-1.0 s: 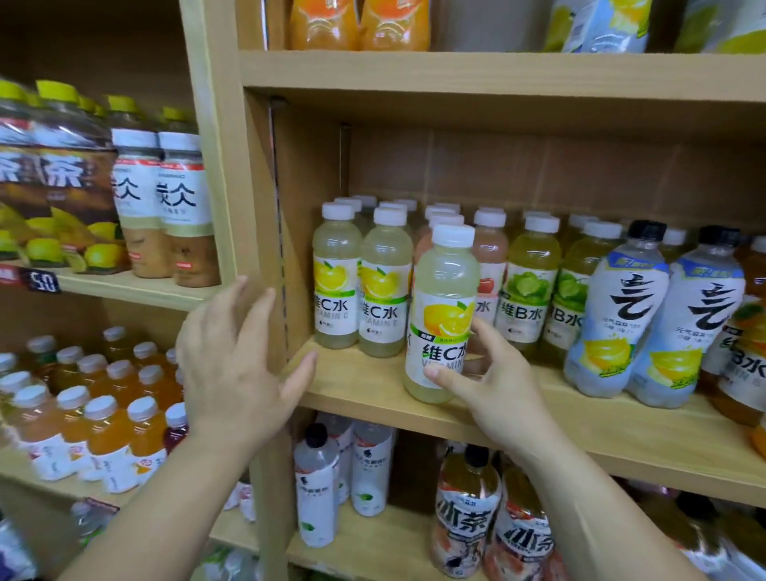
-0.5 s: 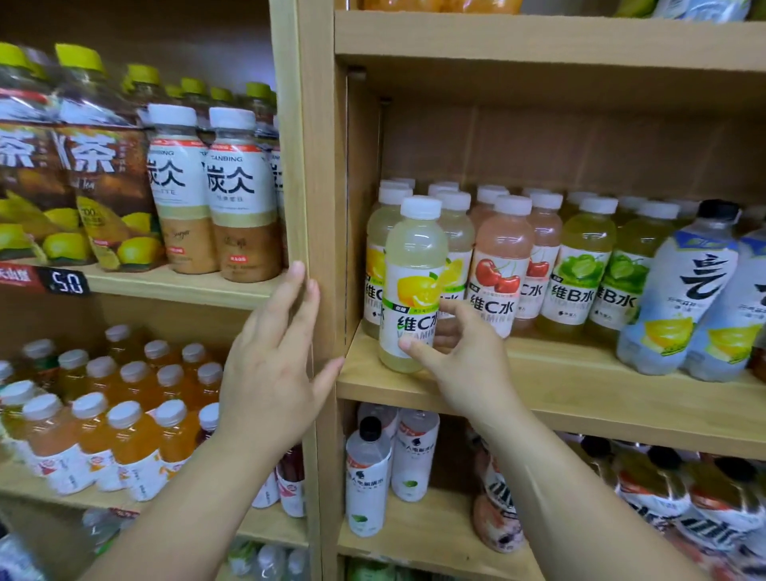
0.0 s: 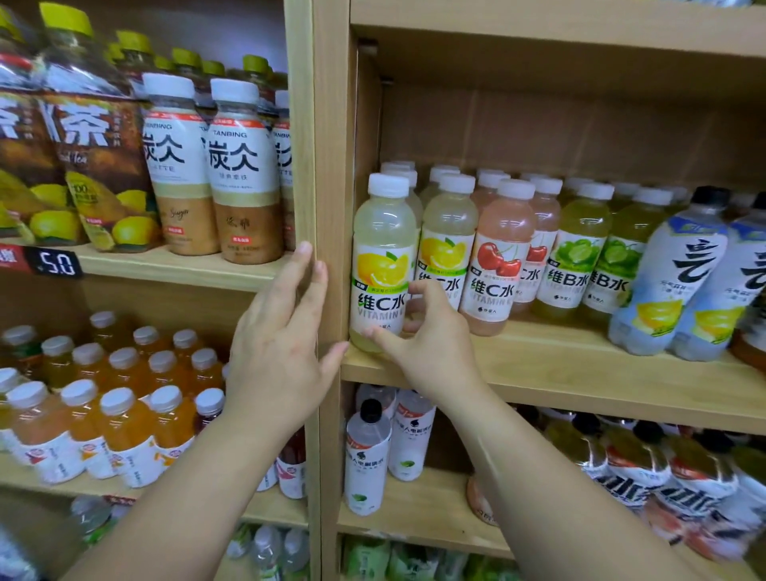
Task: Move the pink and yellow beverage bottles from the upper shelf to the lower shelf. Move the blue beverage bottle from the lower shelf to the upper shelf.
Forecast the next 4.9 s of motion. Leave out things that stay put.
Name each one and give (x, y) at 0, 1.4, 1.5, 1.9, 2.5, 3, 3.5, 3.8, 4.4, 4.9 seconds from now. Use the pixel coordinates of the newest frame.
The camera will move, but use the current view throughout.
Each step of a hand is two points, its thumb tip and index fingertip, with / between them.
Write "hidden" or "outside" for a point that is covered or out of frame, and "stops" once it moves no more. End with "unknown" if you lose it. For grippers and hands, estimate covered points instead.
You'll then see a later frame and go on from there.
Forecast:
pale yellow lemon vitamin C bottle: (383, 264) (638, 272) stops
blue sparkling water bottle with black cap: (670, 273) (640, 277) (633, 278) (626, 280) outside outside outside outside outside outside
blue sparkling water bottle with black cap: (726, 285) (714, 282) (710, 283) (704, 287) outside outside outside outside outside outside
left hand: (338, 348)/(310, 266) (665, 326)/(621, 275) (657, 322)/(613, 271) (660, 322)/(634, 293) outside outside outside outside outside outside
right hand: (364, 327)/(400, 290) (691, 321)/(745, 284) (691, 319)/(735, 287) (690, 322)/(729, 290) outside outside outside outside outside outside

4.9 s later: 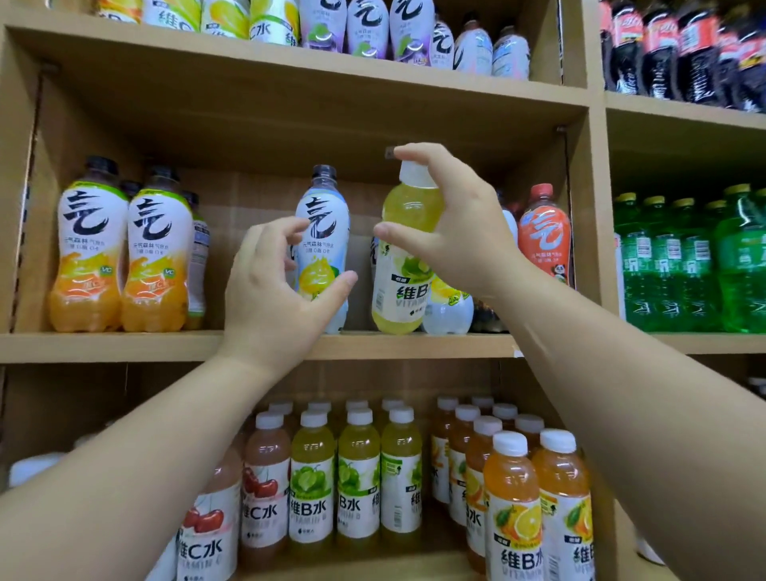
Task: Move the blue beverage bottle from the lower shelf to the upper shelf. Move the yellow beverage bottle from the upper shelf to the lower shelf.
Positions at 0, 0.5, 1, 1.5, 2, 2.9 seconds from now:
blue sparkling water bottle with black cap: (321, 250) (322, 251) (322, 251) (322, 251) (322, 251) (353, 244)
blue sparkling water bottle with black cap: (449, 300) (449, 300) (449, 300) (449, 300) (449, 300) (453, 256)
yellow lime vitamin B bottle: (407, 249) (406, 357) (331, 522) (314, 503) (312, 503) (328, 511)
left hand: (349, 277)/(304, 229) (423, 432)/(401, 356) (340, 573)/(325, 493) (313, 571)/(303, 535) (309, 554)/(283, 506) (390, 297)/(361, 287)
right hand: (378, 227)/(398, 158) (362, 312)/(396, 240) (337, 535)/(355, 450) (314, 551)/(323, 509) (326, 529)/(342, 494) (431, 294)/(468, 285)

